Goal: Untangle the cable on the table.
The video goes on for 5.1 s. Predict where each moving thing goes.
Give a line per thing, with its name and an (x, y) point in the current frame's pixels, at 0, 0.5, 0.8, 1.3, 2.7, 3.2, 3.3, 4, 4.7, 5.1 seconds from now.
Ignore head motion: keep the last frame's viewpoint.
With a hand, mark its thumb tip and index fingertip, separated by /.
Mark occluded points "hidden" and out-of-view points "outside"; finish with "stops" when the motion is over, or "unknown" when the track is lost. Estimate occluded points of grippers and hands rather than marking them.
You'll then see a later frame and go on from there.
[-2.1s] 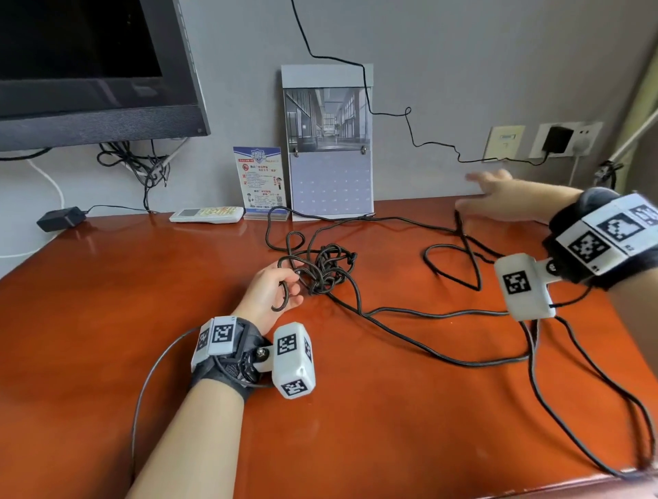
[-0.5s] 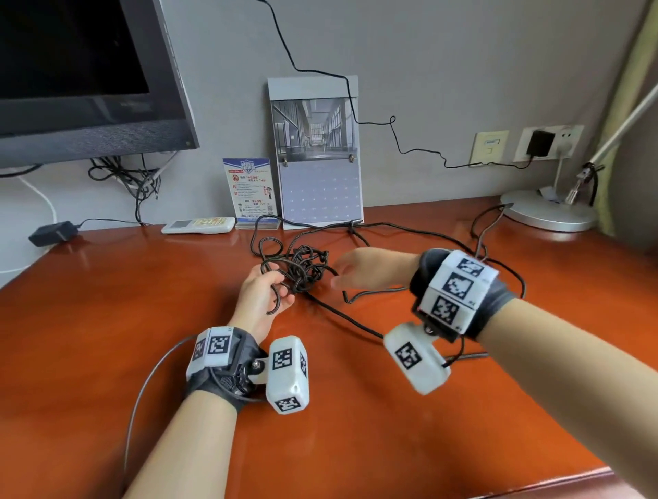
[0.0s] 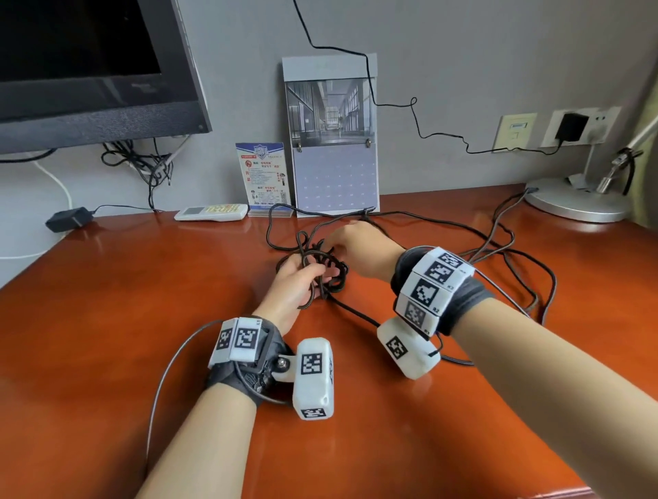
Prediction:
tangled black cable: (323, 268) (319, 252) (324, 255) (319, 279) (382, 240) (371, 223) (373, 230) (327, 241) (304, 251) (291, 262)
left hand: (321, 266)/(323, 258) (308, 252)/(313, 253) (317, 245)/(319, 249) (308, 239)/(313, 250) (384, 256)/(353, 217) (373, 226)/(331, 187) (374, 235)/(336, 194) (317, 245)/(275, 208) (287, 257)/(253, 228) (272, 270)/(241, 238)
right hand: (345, 247)/(319, 249) (320, 257)/(346, 264) (332, 263)/(340, 262) (337, 282)/(343, 279) (403, 231)/(403, 256) (431, 188)/(441, 200) (424, 182)/(421, 201) (461, 151)/(411, 171) (460, 146)/(424, 143) (440, 170)/(412, 189)

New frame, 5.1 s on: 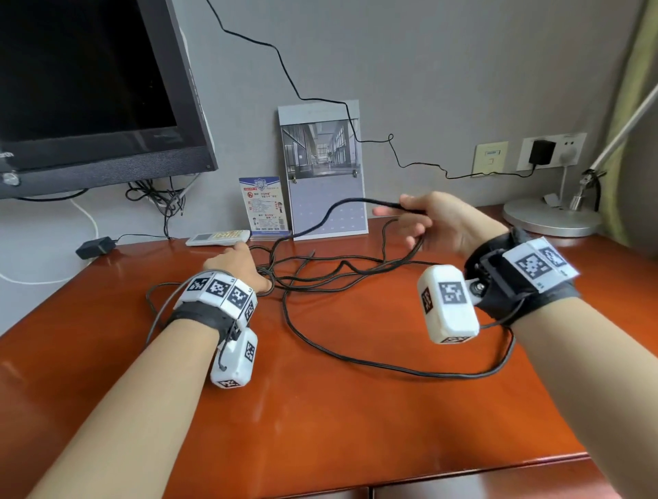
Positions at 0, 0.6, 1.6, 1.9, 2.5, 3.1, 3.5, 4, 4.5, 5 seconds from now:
tangled black cable: (280, 276) (264, 288) (294, 283) (297, 285) (287, 287) (281, 281) (284, 269) (255, 287) (281, 284) (288, 281)
left hand: (266, 285)/(239, 258) (248, 297)/(218, 271) (279, 291)/(271, 251) (279, 302)/(269, 263) (270, 304)/(259, 266) (264, 300)/(255, 266) (268, 286)/(255, 254) (218, 315)/(203, 295) (257, 300)/(246, 272) (275, 294)/(264, 265)
right hand: (399, 196)/(374, 212) (444, 189)/(428, 180) (321, 199)/(317, 199) (402, 115)/(397, 113) (403, 230)/(409, 214) (306, 227)/(305, 224) (328, 183)/(329, 186) (452, 139)/(452, 143) (339, 211)/(320, 198) (300, 270)/(305, 270)

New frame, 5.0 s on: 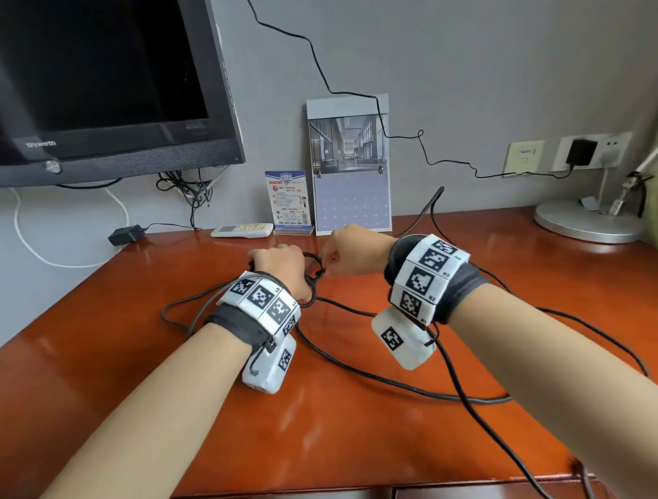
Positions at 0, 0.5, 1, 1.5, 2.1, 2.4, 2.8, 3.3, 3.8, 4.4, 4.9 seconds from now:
tangled black cable: (313, 276) (297, 276) (299, 278) (280, 256) (297, 256) (323, 258) (313, 243) (317, 247) (252, 200) (260, 167) (272, 136)
left hand: (299, 289)/(289, 259) (275, 300)/(264, 280) (285, 290)/(265, 259) (285, 255)/(250, 241) (280, 262)/(282, 249) (328, 266)/(311, 244) (304, 254)/(287, 203) (313, 252)/(302, 225) (250, 204)/(219, 186) (263, 174)/(230, 150) (276, 147)/(243, 120)
right hand: (325, 266)/(330, 266) (408, 129)/(397, 136) (397, 239)/(408, 247) (411, 223)/(405, 226) (372, 240)/(366, 215) (385, 245)/(365, 241) (374, 256)/(364, 254) (356, 259)/(351, 248) (330, 344)/(339, 326) (318, 366)/(312, 362) (301, 325)/(279, 306)

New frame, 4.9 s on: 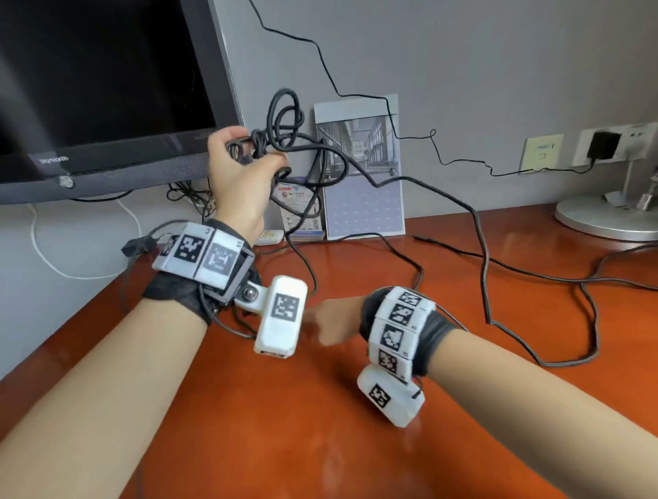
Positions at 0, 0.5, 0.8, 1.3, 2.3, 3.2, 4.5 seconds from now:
tangled black cable: (283, 144) (310, 187) (305, 215) (304, 227) (308, 190) (285, 290) (326, 214)
left hand: (287, 156)/(253, 129) (300, 193)/(303, 189) (288, 228)/(293, 221) (287, 248)/(277, 220) (287, 177)/(292, 193) (283, 257)/(271, 228) (312, 184)/(324, 199)
right hand: (318, 337)/(294, 317) (325, 280)/(325, 285) (357, 274)/(350, 288) (382, 243)/(393, 264) (390, 255)/(382, 251) (385, 259)/(375, 241) (380, 201)/(376, 202)

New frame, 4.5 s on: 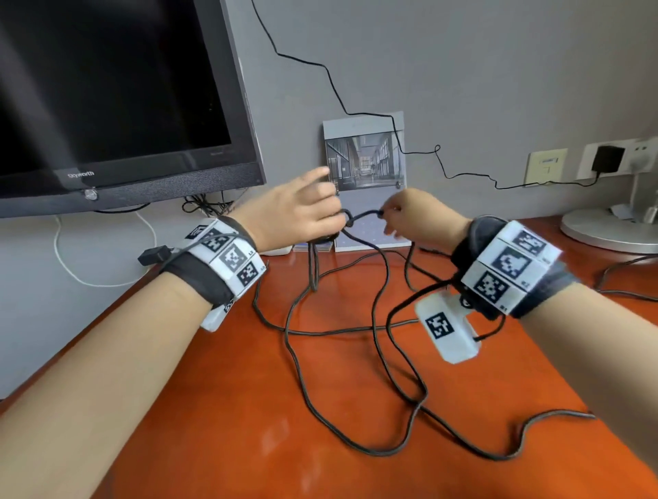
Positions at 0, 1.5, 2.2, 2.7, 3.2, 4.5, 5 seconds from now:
tangled black cable: (334, 226) (321, 228) (326, 282) (336, 323) (357, 327) (372, 311) (388, 311)
left hand: (321, 198)/(332, 212) (272, 226)/(304, 221) (294, 270)/(323, 267) (345, 295)/(342, 298) (372, 293)/(364, 296) (347, 239)/(361, 256) (392, 244)/(387, 267)
right hand: (386, 214)/(382, 215) (363, 254)/(359, 267) (377, 294)/(370, 293) (363, 306)/(358, 303) (373, 287)/(384, 296) (394, 274)/(392, 280) (396, 277)/(386, 276)

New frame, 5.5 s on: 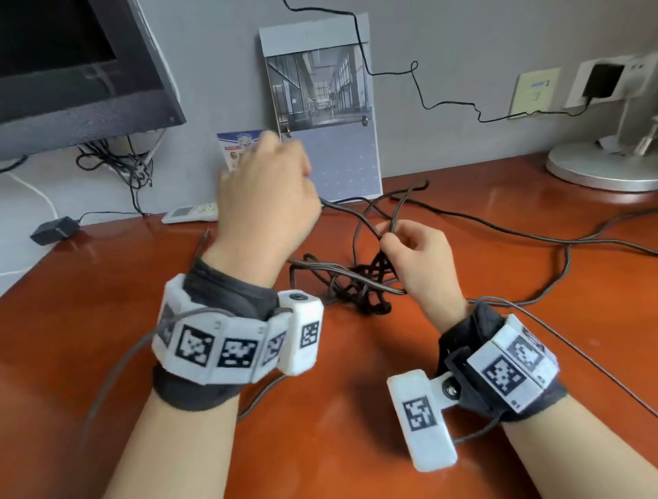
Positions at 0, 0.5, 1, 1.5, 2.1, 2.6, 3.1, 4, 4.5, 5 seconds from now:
tangled black cable: (366, 282) (368, 279) (380, 276) (370, 277) (376, 266) (383, 270) (380, 261) (392, 254) (393, 257) (400, 254)
left hand: (297, 173)/(309, 171) (354, 184)/(340, 208) (230, 184)/(239, 142) (374, 202)/(356, 217) (188, 123)/(191, 158) (378, 230)/(383, 230) (273, 172)/(303, 194) (371, 227)/(390, 196) (320, 182)/(330, 181) (242, 184)/(262, 194)
right hand: (386, 232)/(373, 235) (386, 233)/(378, 232) (400, 224)/(392, 228) (383, 233)/(384, 242) (396, 229)/(385, 228) (390, 238)/(386, 241) (400, 229)/(388, 226) (408, 229)/(399, 227) (414, 224)/(404, 223) (425, 220)/(415, 219)

